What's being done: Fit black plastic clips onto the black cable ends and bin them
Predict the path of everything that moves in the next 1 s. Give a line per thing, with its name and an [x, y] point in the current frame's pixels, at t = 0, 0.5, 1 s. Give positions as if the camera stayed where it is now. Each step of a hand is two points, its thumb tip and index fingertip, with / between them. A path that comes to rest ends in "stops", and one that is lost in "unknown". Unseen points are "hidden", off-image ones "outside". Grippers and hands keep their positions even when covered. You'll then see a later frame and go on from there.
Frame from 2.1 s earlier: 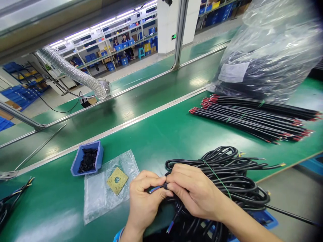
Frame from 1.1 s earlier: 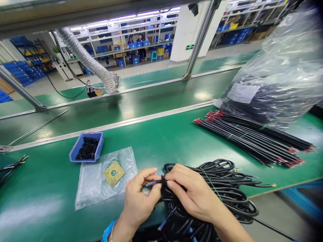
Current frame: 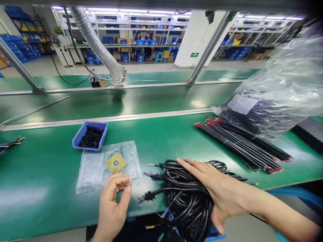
bundle of coiled black cables: [192, 196] [210, 210] outside
left hand: [127, 188]/[128, 182] [133, 213]/[133, 217] outside/[212, 190]
right hand: [213, 228]/[181, 162] [238, 225]/[203, 171] outside/[240, 215]

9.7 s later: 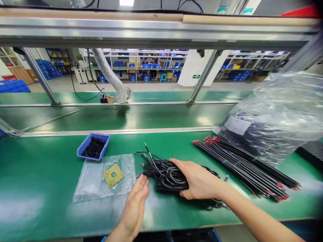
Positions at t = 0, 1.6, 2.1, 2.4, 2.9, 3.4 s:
bundle of coiled black cables: [179, 180] hidden [183, 174] [187, 176] [185, 182] [188, 183]
small black plastic clip: hidden hidden hidden hidden [118, 171] [124, 178]
left hand: [145, 187]/[145, 174] [98, 149]/[100, 149] unknown

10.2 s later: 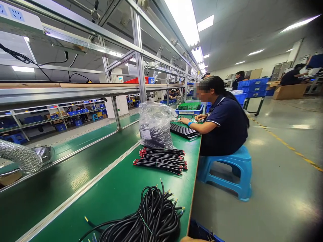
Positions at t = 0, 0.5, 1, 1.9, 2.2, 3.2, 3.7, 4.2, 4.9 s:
bundle of coiled black cables: hidden [141, 238] outside outside outside outside outside stops

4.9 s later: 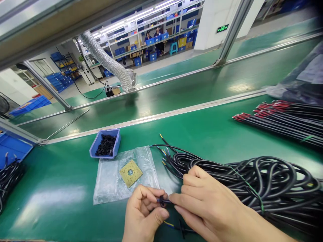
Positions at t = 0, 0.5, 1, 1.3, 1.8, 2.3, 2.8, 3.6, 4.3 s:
bundle of coiled black cables: [242, 185] [241, 176] [252, 187] [242, 188] [243, 191] [239, 191] [219, 184] [229, 183] [241, 184]
small black plastic clip: [161, 201] [167, 199] [172, 198] [178, 203] [180, 212] hidden hidden [184, 230] [184, 230]
small black plastic clip: hidden hidden hidden hidden hidden hidden hidden [127, 171] [140, 173]
right hand: [181, 200]/[184, 210] [177, 203]/[190, 204] [181, 202]/[189, 209] [185, 202]/[193, 216] [187, 213]/[197, 224] [189, 188]/[189, 197] [174, 193]/[162, 191] [176, 191]/[169, 196] [177, 188]/[169, 189]

